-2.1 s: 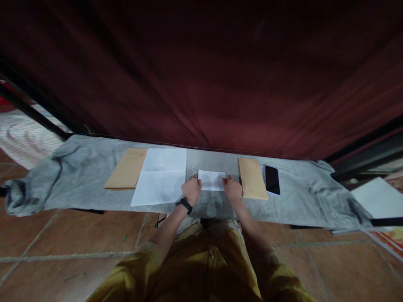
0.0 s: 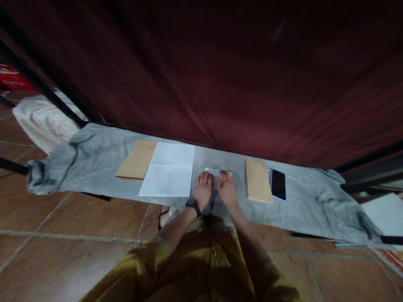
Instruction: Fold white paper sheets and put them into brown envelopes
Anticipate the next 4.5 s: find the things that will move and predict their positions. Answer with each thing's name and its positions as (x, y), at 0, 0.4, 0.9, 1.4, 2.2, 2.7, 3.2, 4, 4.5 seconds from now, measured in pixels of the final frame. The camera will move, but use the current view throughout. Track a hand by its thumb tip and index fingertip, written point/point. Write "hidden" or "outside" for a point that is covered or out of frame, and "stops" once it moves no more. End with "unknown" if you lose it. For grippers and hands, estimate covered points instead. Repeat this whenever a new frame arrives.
left hand: (210, 184)/(211, 176) (211, 184)/(210, 174) (212, 188)/(216, 179) (216, 201)/(215, 184) (213, 198)/(213, 185) (213, 200)/(209, 184) (213, 196)/(212, 183) (213, 191)/(216, 183) (219, 189)/(220, 179)
right hand: (219, 179)/(220, 173) (219, 184)/(222, 175) (219, 184)/(221, 175) (223, 185)/(226, 176) (212, 186)/(212, 177) (221, 187)/(226, 178) (221, 188)/(226, 178) (231, 187)/(232, 181) (232, 183)/(234, 175)

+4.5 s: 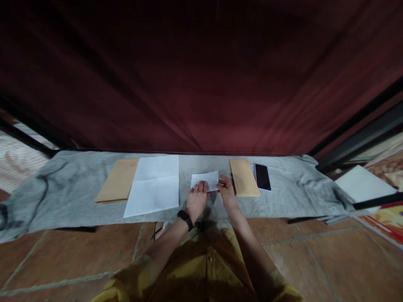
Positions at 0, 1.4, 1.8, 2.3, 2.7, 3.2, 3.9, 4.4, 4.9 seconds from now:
left hand: (207, 193)/(207, 183) (193, 193)/(190, 186) (190, 196)/(188, 189) (207, 204)/(204, 192) (206, 209)/(201, 194) (204, 208)/(198, 194) (199, 201)/(201, 193) (197, 196)/(203, 189) (196, 194)/(201, 186)
right hand: (218, 185)/(220, 177) (209, 192)/(207, 184) (203, 195)/(203, 187) (206, 197)/(204, 187) (215, 196)/(216, 186) (217, 196)/(218, 186) (211, 199)/(211, 189) (210, 200)/(208, 189) (216, 195)/(212, 185)

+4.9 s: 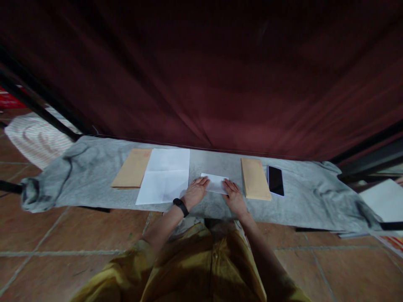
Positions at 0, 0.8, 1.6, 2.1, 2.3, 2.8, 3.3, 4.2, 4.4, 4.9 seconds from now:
folded white paper: (215, 184) (214, 183) (215, 185) (214, 184) (214, 184) (214, 184) (214, 184) (214, 184) (215, 183) (223, 179)
left hand: (205, 190)/(210, 183) (207, 192)/(212, 186) (202, 197)/(206, 185) (213, 193)/(214, 182) (212, 193)/(212, 181) (217, 205)/(216, 189) (214, 212)/(211, 193) (209, 208)/(204, 193) (210, 208)/(205, 193) (216, 182)/(219, 179)
right hand: (225, 194)/(222, 183) (219, 195)/(214, 187) (222, 192)/(219, 185) (219, 188)/(219, 179) (221, 188)/(224, 179) (222, 189)/(226, 178) (224, 188)/(226, 179) (229, 185)/(228, 182) (229, 185)/(226, 187) (216, 192)/(213, 184)

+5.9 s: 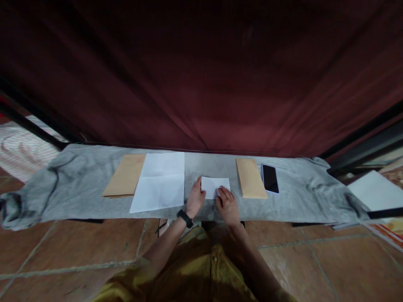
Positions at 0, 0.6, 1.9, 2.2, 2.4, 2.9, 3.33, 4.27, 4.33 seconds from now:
left hand: (203, 192)/(203, 178) (204, 195)/(207, 183) (127, 187)/(109, 186) unknown
right hand: (219, 198)/(217, 190) (217, 194)/(216, 186) (212, 196)/(216, 185) (215, 195)/(216, 185) (213, 194)/(216, 184) (219, 194)/(220, 184) (231, 197)/(227, 186) (221, 193)/(222, 184) (222, 193)/(222, 184)

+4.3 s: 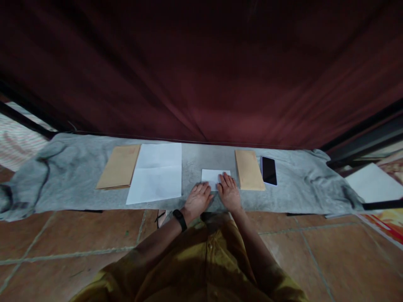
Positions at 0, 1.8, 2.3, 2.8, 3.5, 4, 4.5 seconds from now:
brown envelope: (120, 166) (121, 171) (177, 185) (177, 187) (175, 185) (169, 186) (169, 185)
left hand: (211, 196)/(211, 188) (147, 180)/(141, 176) (189, 193)/(184, 194) (195, 207)/(194, 188) (189, 202)/(194, 172) (184, 198)/(185, 170) (184, 196)/(183, 168)

